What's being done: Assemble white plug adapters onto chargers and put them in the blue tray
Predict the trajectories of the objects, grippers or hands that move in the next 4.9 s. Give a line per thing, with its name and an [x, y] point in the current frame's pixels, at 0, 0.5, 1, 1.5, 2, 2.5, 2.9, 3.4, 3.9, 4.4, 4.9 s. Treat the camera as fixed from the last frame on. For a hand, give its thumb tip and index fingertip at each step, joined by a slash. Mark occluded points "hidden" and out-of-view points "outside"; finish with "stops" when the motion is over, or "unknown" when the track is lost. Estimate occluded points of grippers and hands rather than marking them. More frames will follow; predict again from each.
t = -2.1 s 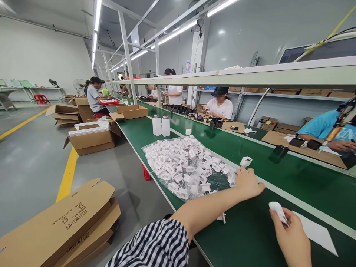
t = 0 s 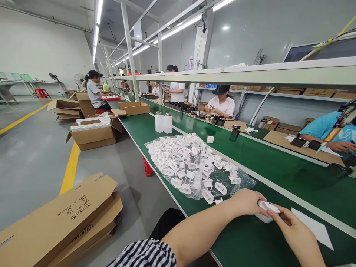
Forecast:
white plug cap: hidden hidden [271, 208] [266, 210] [269, 213] [291, 262] outside outside stops
white charger body: [264, 216] [263, 217] [263, 213] [261, 217] [264, 218] outside outside outside outside stops
white charger body: [210, 139] [210, 139] [210, 139] [210, 139] [210, 139] [210, 139] [210, 139] [210, 139] [210, 139] [324, 181] [262, 218]
left hand: [273, 215]/[266, 201] [267, 216]/[262, 204] [258, 212]/[259, 203] [257, 214]/[262, 212] [254, 215]/[257, 208] outside/[291, 261] outside/[346, 264] outside/[351, 260] [292, 211]/[278, 178] [303, 182]/[300, 178] [247, 220]/[249, 204]

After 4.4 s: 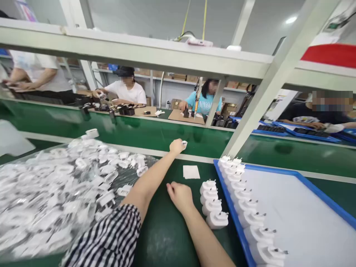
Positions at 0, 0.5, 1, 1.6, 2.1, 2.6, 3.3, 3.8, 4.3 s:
white charger body: [184, 145] [134, 223] [100, 261] [126, 230] [127, 230] [131, 223] [161, 258] [222, 247] [221, 240]
white plug cap: hidden hidden [143, 205] [149, 198] [147, 199] [148, 199] [169, 233] [224, 232] [224, 232]
left hand: [184, 146]/[183, 143] [145, 214]/[149, 193] [141, 219]/[146, 189] [145, 211]/[145, 190] [145, 209]/[147, 194] [140, 215]/[141, 204] [168, 256]/[169, 237] [224, 255]/[205, 197] [160, 163]/[154, 146]
right hand: [169, 184]/[170, 192] [182, 180]/[180, 179] [148, 215]/[141, 203] [149, 200]/[148, 195] [148, 203]/[147, 198] [150, 205]/[150, 205] [174, 243]/[172, 243] outside [155, 197]/[154, 200]

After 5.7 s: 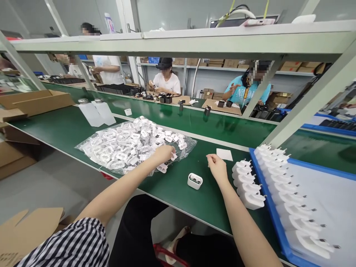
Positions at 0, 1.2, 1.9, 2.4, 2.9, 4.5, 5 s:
white charger body: [195, 181] [195, 184] [195, 184] [202, 197] [254, 211] hidden hidden
white plug cap: [173, 156] [196, 177] [197, 177] [203, 191] [258, 205] hidden hidden
row of assembled white chargers: [247, 183] [247, 183] [247, 183] [247, 183] [250, 185] [249, 183] outside
left hand: [171, 154]/[174, 153] [193, 183]/[196, 173] [189, 185]/[188, 182] [205, 202]/[203, 192] [263, 226]/[234, 178] unknown
right hand: [208, 156]/[204, 157] [199, 181]/[196, 176] [198, 183]/[198, 183] [207, 197]/[206, 195] [280, 223]/[278, 202] [244, 152]/[236, 157] outside

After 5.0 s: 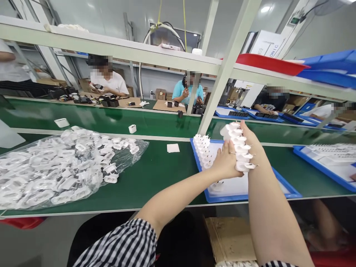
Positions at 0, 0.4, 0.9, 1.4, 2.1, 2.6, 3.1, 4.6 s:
row of assembled white chargers: [238, 146] [217, 154] [215, 152] [215, 158] [216, 159] [209, 147] stops
white charger body: [132, 128] [132, 128] [132, 128] [132, 128] [163, 126] [166, 133] [147, 174] [147, 177]
right hand: [238, 119]/[226, 127] [219, 138]/[211, 146] [221, 145]/[218, 144] [213, 172]/[210, 159] [221, 143]/[209, 143] [227, 142]/[221, 141] [213, 158]/[196, 157] [150, 172]/[146, 174]

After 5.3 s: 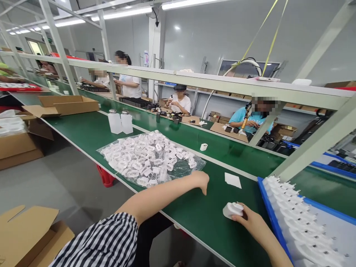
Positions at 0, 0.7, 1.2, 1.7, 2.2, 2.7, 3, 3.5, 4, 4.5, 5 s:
white charger body: [230, 212] [242, 208] stops
white plug cap: [236, 207] [249, 204] stops
white charger body: [204, 147] [215, 148] [212, 195] [203, 205] [203, 207] [204, 208] [203, 209] [203, 209] [217, 214] [259, 224] [264, 224]
white plug cap: [175, 188] [175, 188] [175, 188] [180, 189] [205, 197] [205, 201] [205, 202] [206, 202] [220, 208] [262, 218] [269, 219]
left hand: [205, 195]/[206, 186] [215, 149]/[212, 147] [213, 198]/[209, 192] [181, 192]/[183, 186] [209, 201]/[211, 183] [204, 207]/[204, 196] [203, 207]/[203, 200] [199, 209]/[198, 205] [219, 217]/[220, 205] [267, 234]/[258, 205] [189, 168]/[190, 163]

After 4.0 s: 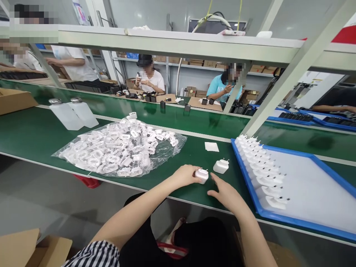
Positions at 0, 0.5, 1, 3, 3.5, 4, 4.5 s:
white charger body: [201, 179] [233, 175] [237, 174] stops
white plug cap: [202, 174] [236, 170] [240, 169] stops
white charger body: [132, 116] [132, 116] [132, 116] [185, 129] [195, 173] [192, 176] [191, 171]
white plug cap: hidden hidden hidden [210, 182] [199, 176] [195, 175] [196, 175]
left hand: [202, 181]/[202, 171] [239, 180]/[232, 161] [171, 148]/[171, 143] [184, 137]/[185, 132] [194, 181]/[193, 171] stops
right hand: [209, 189]/[208, 173] [238, 219]/[231, 204] [215, 198]/[212, 191] [211, 182]/[210, 181] [200, 178]/[196, 174] [197, 178]/[193, 171] [196, 178]/[194, 176]

